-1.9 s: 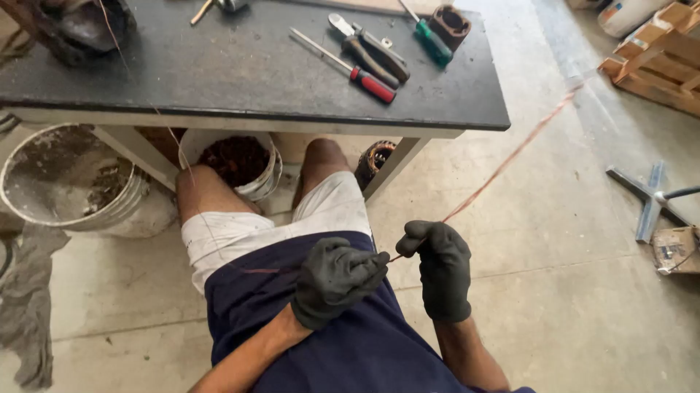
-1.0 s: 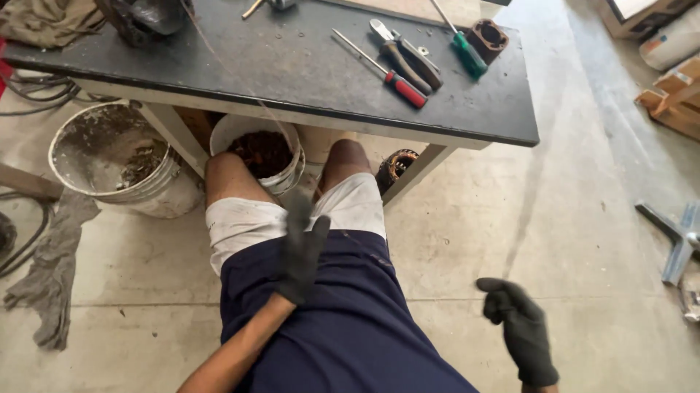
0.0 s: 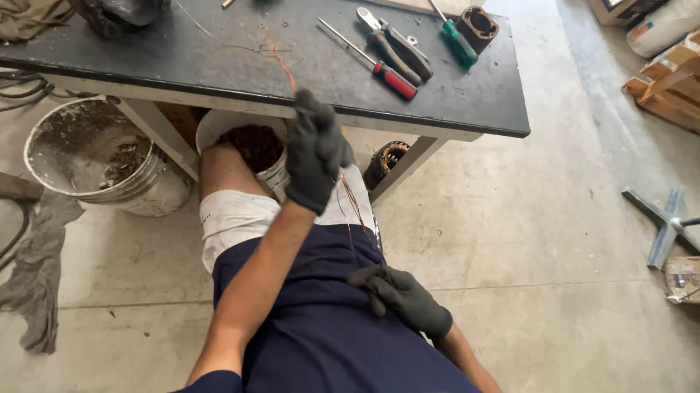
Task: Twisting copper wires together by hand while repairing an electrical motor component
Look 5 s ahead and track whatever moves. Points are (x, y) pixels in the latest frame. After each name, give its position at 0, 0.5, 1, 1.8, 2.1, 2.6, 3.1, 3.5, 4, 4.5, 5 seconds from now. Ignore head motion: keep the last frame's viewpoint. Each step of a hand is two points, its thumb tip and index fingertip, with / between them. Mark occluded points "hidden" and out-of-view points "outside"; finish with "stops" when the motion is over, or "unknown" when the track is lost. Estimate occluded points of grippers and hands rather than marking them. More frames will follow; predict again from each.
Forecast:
twisted copper wire bundle: (341, 180) (321, 173) (319, 190) (361, 213) (366, 227) (349, 211) (344, 198) (344, 219) (345, 198) (350, 235) (350, 213)
left hand: (315, 111)/(334, 125) (263, 95)/(274, 104) (261, 115)/(274, 115) (320, 141)/(346, 165) (331, 167)/(361, 181) (305, 153)/(315, 151) (298, 152)/(317, 146) (315, 176)/(326, 181) (294, 166)/(324, 163) (292, 185)/(323, 184) (311, 181)/(325, 170)
right hand: (372, 278)/(352, 279) (440, 268)/(415, 295) (427, 245)/(412, 225) (406, 270)/(398, 293) (410, 279)/(400, 301) (412, 271)/(402, 291) (410, 265)/(400, 281) (401, 269)/(390, 250) (364, 231)/(375, 198) (383, 236)/(365, 245) (351, 240)/(348, 253)

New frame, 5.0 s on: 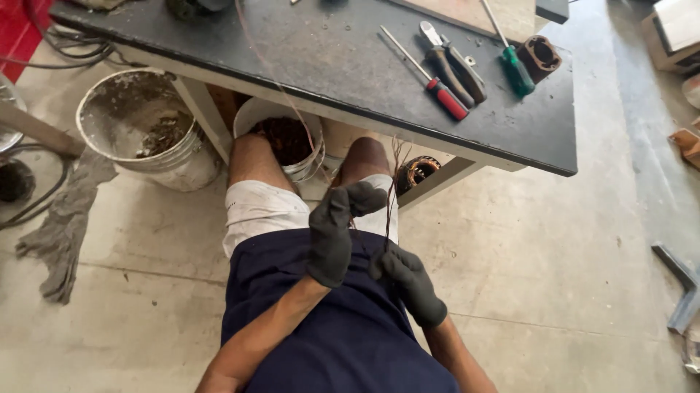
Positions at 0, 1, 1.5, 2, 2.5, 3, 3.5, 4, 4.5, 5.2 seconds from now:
twisted copper wire bundle: (387, 229) (353, 223) (351, 226) (352, 216) (357, 206) (364, 216) (367, 209) (360, 207) (354, 205) (360, 208)
left hand: (356, 191)/(370, 181) (334, 183)/(361, 186) (329, 176)/(353, 183) (327, 166)/(342, 166) (329, 160)/(344, 159) (339, 162)/(348, 163) (333, 158)/(344, 160) (330, 158)/(342, 160) (322, 157)/(342, 163) (324, 161)/(342, 166)
right hand: (382, 256)/(376, 268) (379, 268)/(363, 278) (380, 260)/(376, 274) (385, 245)/(374, 243) (359, 253)/(387, 211) (382, 232)/(371, 240) (389, 229)/(382, 250) (377, 230)/(372, 225) (366, 245)/(377, 214) (383, 235)/(390, 213)

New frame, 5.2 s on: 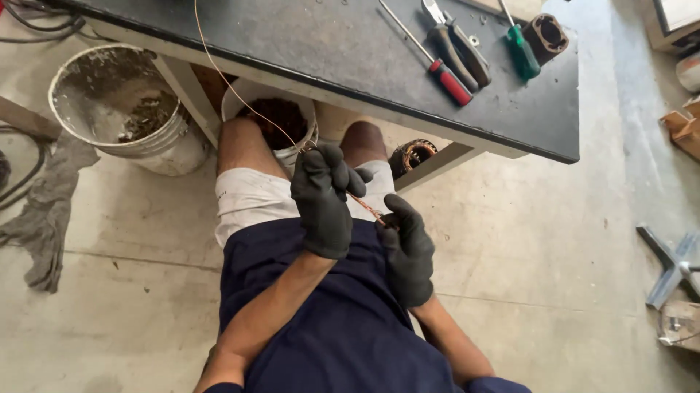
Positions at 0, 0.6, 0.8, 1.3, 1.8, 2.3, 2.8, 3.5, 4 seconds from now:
twisted copper wire bundle: (358, 201) (365, 204) (360, 199) (373, 209) (364, 216) (347, 210) (354, 169) (337, 154) (342, 147)
left hand: (319, 152)/(338, 157) (325, 151)/(350, 158) (323, 152)/(344, 155) (334, 154)/(349, 164) (320, 160)/(342, 161) (310, 158)/(336, 151) (313, 138)/(317, 125) (316, 94)/(322, 90) (314, 107)/(324, 108)
right hand: (382, 228)/(388, 204) (395, 231)/(383, 234) (395, 222)/(393, 200) (385, 221)/(374, 231) (384, 239)/(380, 239) (389, 249)/(368, 254) (387, 203)/(373, 230) (359, 203)/(358, 180) (362, 177)/(379, 205)

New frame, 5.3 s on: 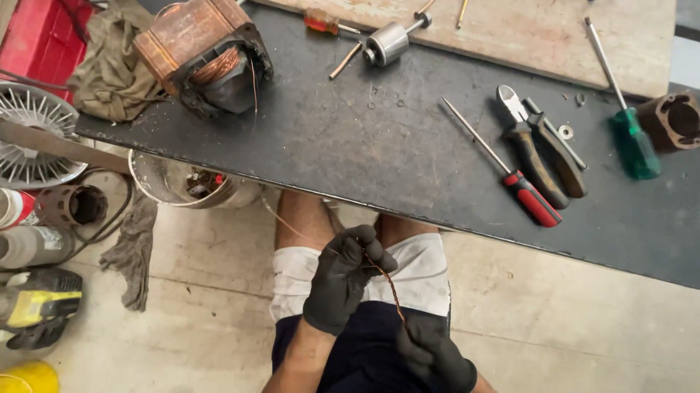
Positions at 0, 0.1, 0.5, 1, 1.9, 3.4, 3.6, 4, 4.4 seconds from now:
twisted copper wire bundle: (392, 284) (395, 293) (382, 278) (386, 285) (384, 278) (370, 269) (378, 271) (369, 268) (366, 269)
left hand: (353, 246)/(369, 238) (356, 249)/(365, 247) (351, 238)/(361, 230) (353, 250)/(356, 243) (353, 244)/(369, 236) (351, 242)/(371, 241) (353, 243)/(374, 244) (351, 238)/(368, 233) (352, 243)/(369, 230)
right hand: (413, 326)/(417, 344) (420, 329)/(433, 357) (406, 302)/(397, 299) (420, 315)/(419, 330) (406, 323)/(414, 351) (401, 300)/(391, 329) (413, 314)/(427, 326) (394, 311)/(379, 316) (396, 314)/(377, 327)

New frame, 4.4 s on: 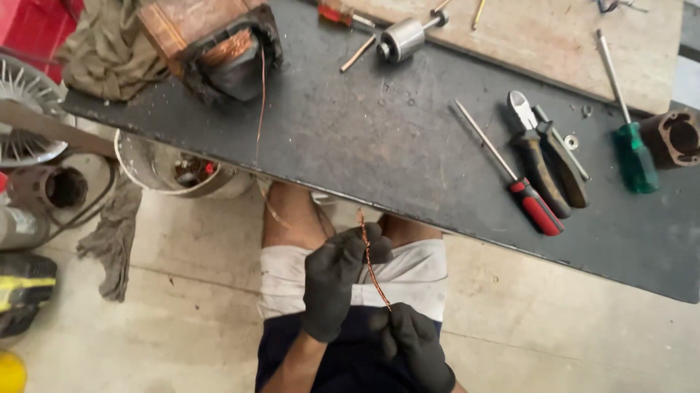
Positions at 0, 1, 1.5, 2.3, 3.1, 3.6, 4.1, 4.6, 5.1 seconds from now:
twisted copper wire bundle: (370, 267) (379, 257) (374, 265) (379, 268) (378, 259) (393, 268) (383, 272) (382, 260) (383, 255)
left hand: (360, 242)/(375, 229) (364, 245)/(381, 242) (366, 244)/(380, 240) (360, 244)/(385, 250) (364, 237)/(385, 244) (365, 245)/(384, 249) (368, 243)/(393, 243) (372, 238)/(394, 234) (367, 233)/(388, 228)
right hand: (396, 313)/(376, 326) (401, 300)/(386, 305) (385, 317)/(373, 318) (393, 310)/(404, 356) (401, 304)/(384, 326) (399, 309)/(375, 326) (397, 334)/(390, 346) (395, 306)/(414, 346) (405, 310)/(386, 304)

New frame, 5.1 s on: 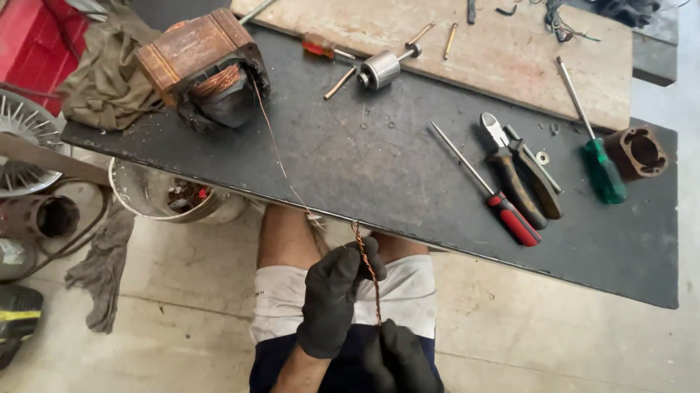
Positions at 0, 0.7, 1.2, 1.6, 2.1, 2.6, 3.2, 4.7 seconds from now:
twisted copper wire bundle: (372, 272) (362, 268) (355, 266) (357, 263) (357, 261) (354, 254) (348, 259) (345, 246)
left hand: (353, 250)/(374, 245) (356, 249)/(369, 242) (342, 243)/(360, 236) (338, 244)/(356, 235) (343, 243)/(358, 239) (342, 236)/(356, 237) (331, 238)/(341, 226) (337, 236)/(332, 221)
right hand: (397, 328)/(378, 322) (379, 313)/(350, 328) (377, 317)/(390, 351) (380, 309)/(354, 324) (364, 314)/(348, 322) (359, 316)/(342, 325) (372, 313)/(393, 346) (361, 296)/(345, 307)

